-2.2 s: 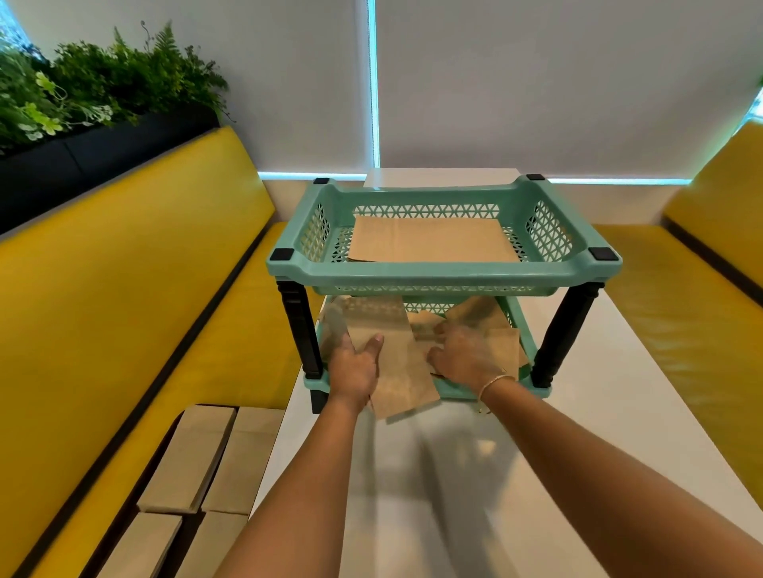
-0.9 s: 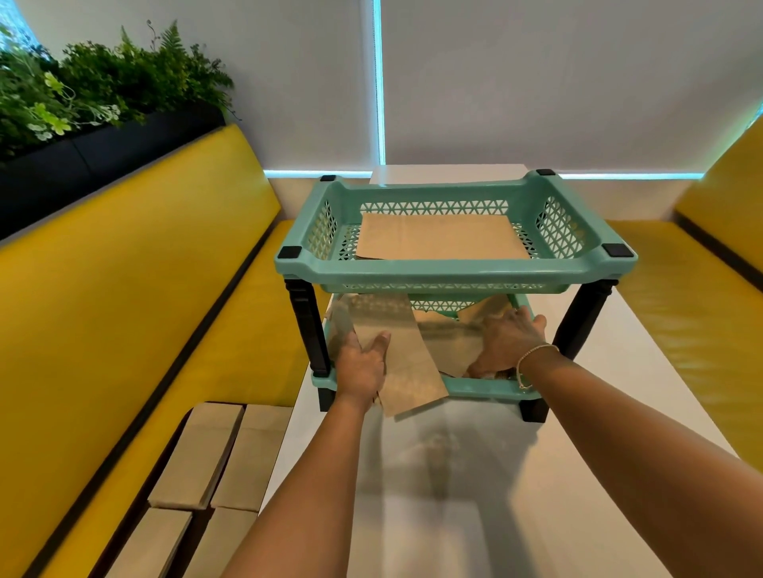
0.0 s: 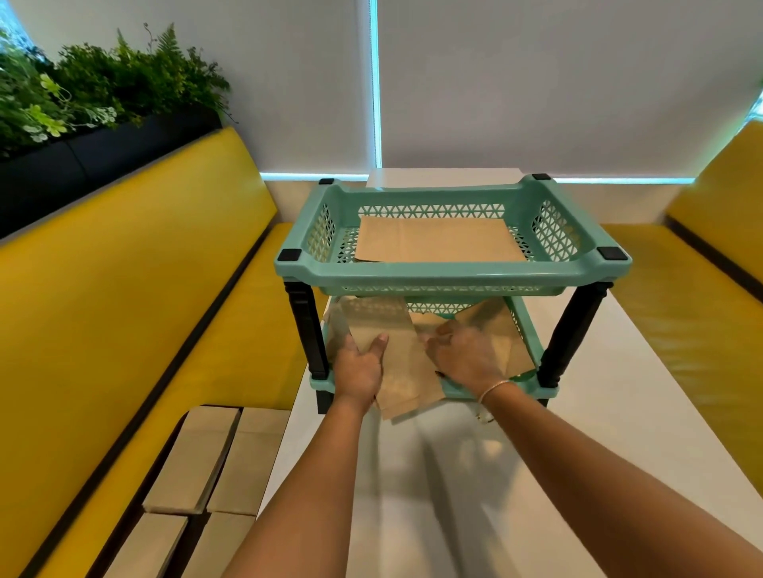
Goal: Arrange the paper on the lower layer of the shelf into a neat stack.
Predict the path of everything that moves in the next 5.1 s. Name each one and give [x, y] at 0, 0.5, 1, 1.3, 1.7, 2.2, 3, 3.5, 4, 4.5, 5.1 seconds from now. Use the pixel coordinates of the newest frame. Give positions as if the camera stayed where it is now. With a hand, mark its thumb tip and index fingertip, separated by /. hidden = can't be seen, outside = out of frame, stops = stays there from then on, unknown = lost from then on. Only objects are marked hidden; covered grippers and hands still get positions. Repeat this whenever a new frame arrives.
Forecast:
stack of brown paper bags: [395, 358] [394, 358] [395, 357] [394, 356] [395, 357] [394, 369] [395, 357] [396, 357] [394, 356] [419, 344] [433, 369]
brown paper bag: hidden [445, 346] [445, 345] [445, 348] [453, 344] [421, 332] hidden hidden hidden hidden hidden
brown paper bag: hidden hidden hidden hidden hidden hidden [441, 345] [451, 330] [447, 341] hidden hidden
left hand: [384, 332]/[376, 327] [383, 332]/[372, 328] [382, 333]/[374, 329] [382, 332]/[372, 329] [382, 332]/[374, 328] [375, 326]/[372, 328] [383, 332]/[374, 332] [382, 332]/[373, 332] [379, 329]/[372, 328] [409, 322]/[410, 315] [417, 329]/[391, 309]
right hand: [426, 333]/[435, 328] [448, 361]/[472, 328] [448, 353]/[471, 323] [464, 337]/[475, 332] [470, 325]/[466, 318] [444, 345]/[441, 329] [444, 376]/[456, 331] [479, 311]/[470, 307] [421, 355]/[415, 361] [447, 331]/[446, 329] [455, 353]/[436, 361]

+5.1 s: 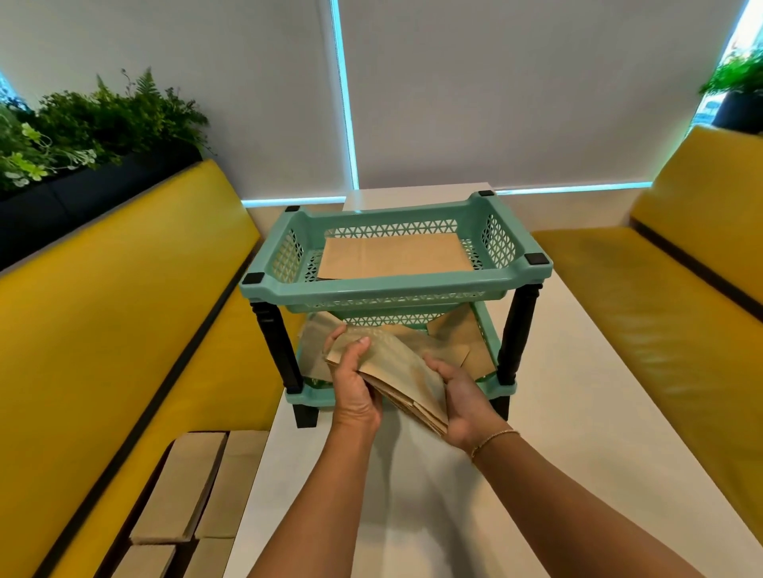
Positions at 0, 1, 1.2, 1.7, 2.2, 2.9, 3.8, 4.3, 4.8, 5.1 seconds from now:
stack of brown paper bags: [396, 374] [382, 381] [371, 373] [362, 354] [355, 356] [346, 356] [355, 359] stops
brown paper bag: [432, 348] [432, 348] [432, 348] [432, 348] [413, 352] [382, 345] hidden hidden hidden hidden
brown paper bag: hidden hidden hidden hidden hidden hidden [399, 351] [399, 350] [392, 350] [383, 335]
left hand: [375, 338]/[354, 321] [370, 353]/[356, 331] [398, 369]/[393, 356] [365, 357]/[368, 349] [344, 358]/[340, 343] [346, 357]/[342, 340] [347, 355]/[335, 343] [346, 355]/[333, 345] stops
right hand: [417, 358]/[401, 367] [409, 399]/[401, 388] [404, 391]/[393, 370] [384, 363]/[389, 359] [419, 378]/[437, 333] [405, 339]/[402, 336] [398, 366]/[423, 355] [402, 363]/[416, 369] [397, 371]/[410, 368] [404, 352]/[404, 353]

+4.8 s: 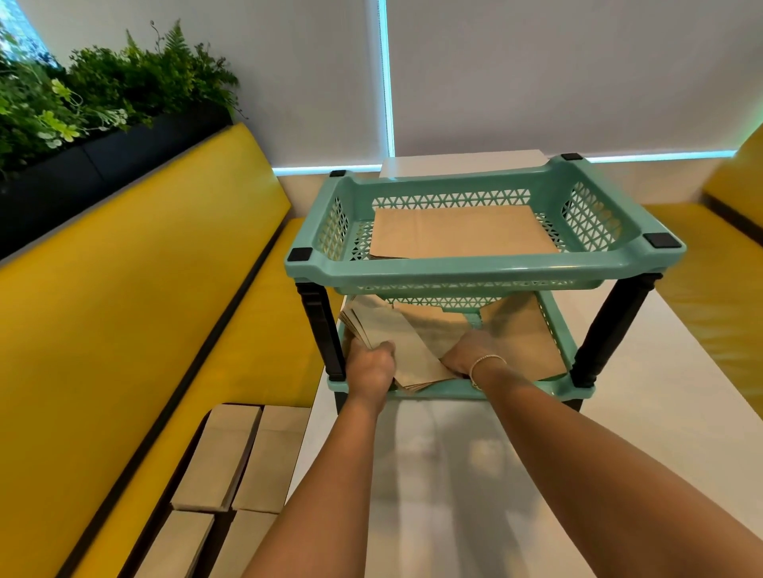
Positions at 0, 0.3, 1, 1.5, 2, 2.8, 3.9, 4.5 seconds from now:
brown paper bag: [440, 336] [431, 320] [416, 343] hidden hidden hidden hidden hidden
brown paper bag: [525, 336] [525, 336] [525, 336] [525, 336] [514, 317] [444, 334] hidden hidden
left hand: [392, 344]/[377, 333] [391, 342]/[376, 333] [388, 328]/[380, 328] [393, 334]/[379, 327] [392, 336]/[380, 325] [394, 333]/[383, 325] [397, 337]/[387, 327] [404, 327]/[397, 320]
right hand: [447, 360]/[459, 356] [455, 340]/[454, 340] [429, 350]/[422, 345] [486, 353]/[507, 322] [517, 342]/[544, 299] [459, 335]/[459, 328] [489, 312]/[482, 307] [429, 324]/[428, 316]

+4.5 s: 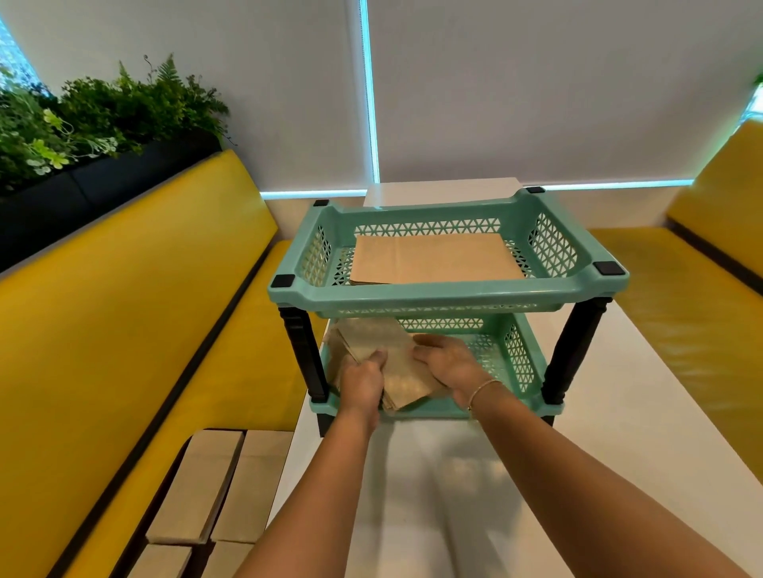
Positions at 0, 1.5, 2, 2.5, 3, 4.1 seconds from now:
stack of brown paper bags: [391, 360] [516, 314] [504, 319] [506, 318] [502, 317] [491, 321]
brown paper bag: hidden [376, 360] [373, 361] [374, 362] [363, 370] [358, 365]
left hand: [385, 348]/[378, 342] [480, 390]/[463, 368] [463, 394]/[439, 355] [462, 375]/[454, 349] [437, 375]/[428, 360] [450, 404]/[440, 381]
right hand: [408, 345]/[408, 337] [500, 315]/[503, 319] [499, 344]/[505, 332] [508, 352]/[504, 338] [504, 355]/[499, 344] [506, 357]/[506, 348]

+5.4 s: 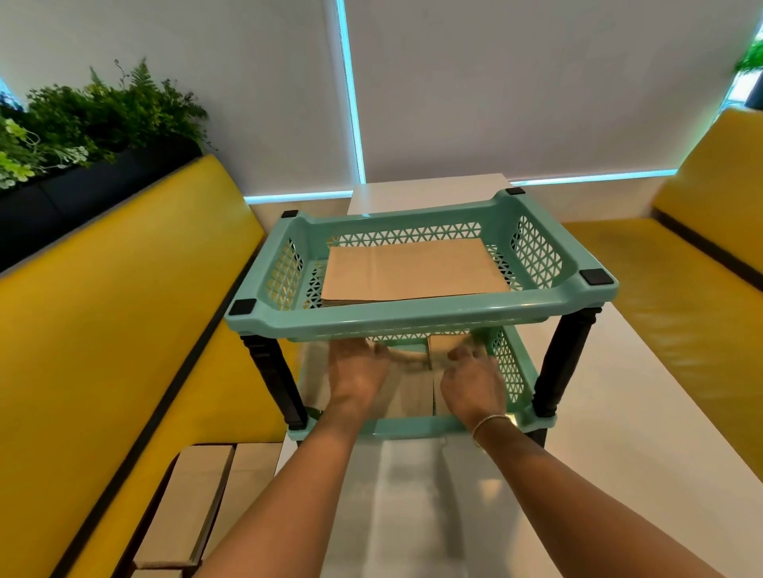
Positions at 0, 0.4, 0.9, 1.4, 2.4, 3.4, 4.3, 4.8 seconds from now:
stack of brown paper bags: [451, 364] [449, 380] [449, 380] [449, 380] hidden hidden hidden hidden
brown paper bag: [387, 384] [383, 378] [388, 377] [400, 360] [447, 369] stops
brown paper bag: hidden hidden hidden hidden [379, 366] [380, 358] [421, 366] [414, 367]
left hand: [376, 337]/[363, 330] [339, 368]/[320, 352] [354, 354]/[334, 345] [367, 343]/[361, 342] [360, 368]/[349, 371] [368, 346]/[361, 346] [447, 383]/[429, 385] [441, 365]/[424, 373]
right hand: [456, 363]/[452, 350] [445, 387]/[443, 383] [442, 389]/[445, 388] [449, 331]/[435, 354] [458, 364]/[470, 339] [472, 357]/[475, 343] [464, 355]/[468, 342] [463, 344]/[465, 338]

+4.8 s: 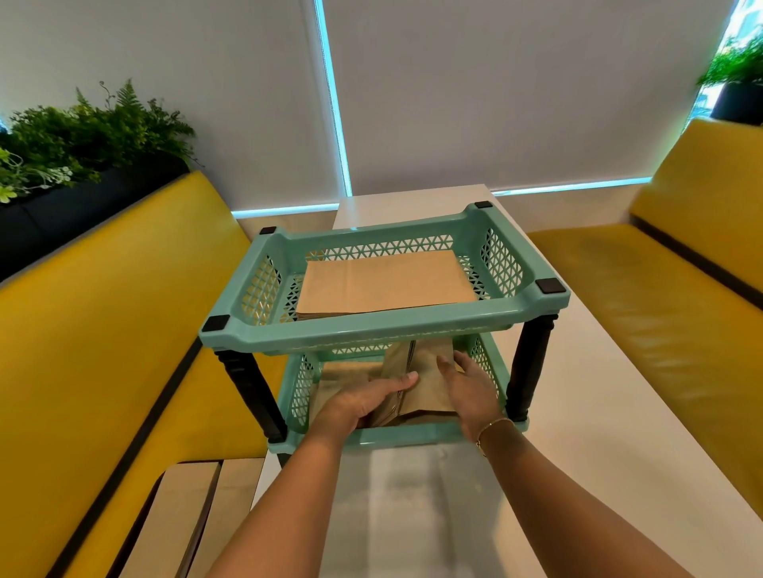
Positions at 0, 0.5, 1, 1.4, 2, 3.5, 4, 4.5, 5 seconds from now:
brown paper bag: [341, 380] [341, 380] [341, 380] [341, 380] [341, 380] [341, 380] [371, 391] [367, 377] [379, 369]
left hand: [418, 374]/[403, 382] [420, 365]/[397, 383] [402, 368]/[391, 374] [406, 365]/[392, 376] [403, 364]/[386, 375] [380, 409]/[348, 373] [355, 397]/[339, 362] [331, 356]/[326, 342] [340, 358]/[341, 365]
right hand: [439, 353]/[443, 346] [411, 371]/[432, 352] [412, 397]/[430, 356] [414, 384]/[443, 346] [418, 382]/[438, 344] [435, 366]/[441, 350] [438, 367]/[446, 348] [442, 366]/[446, 350] [439, 360]/[446, 346]

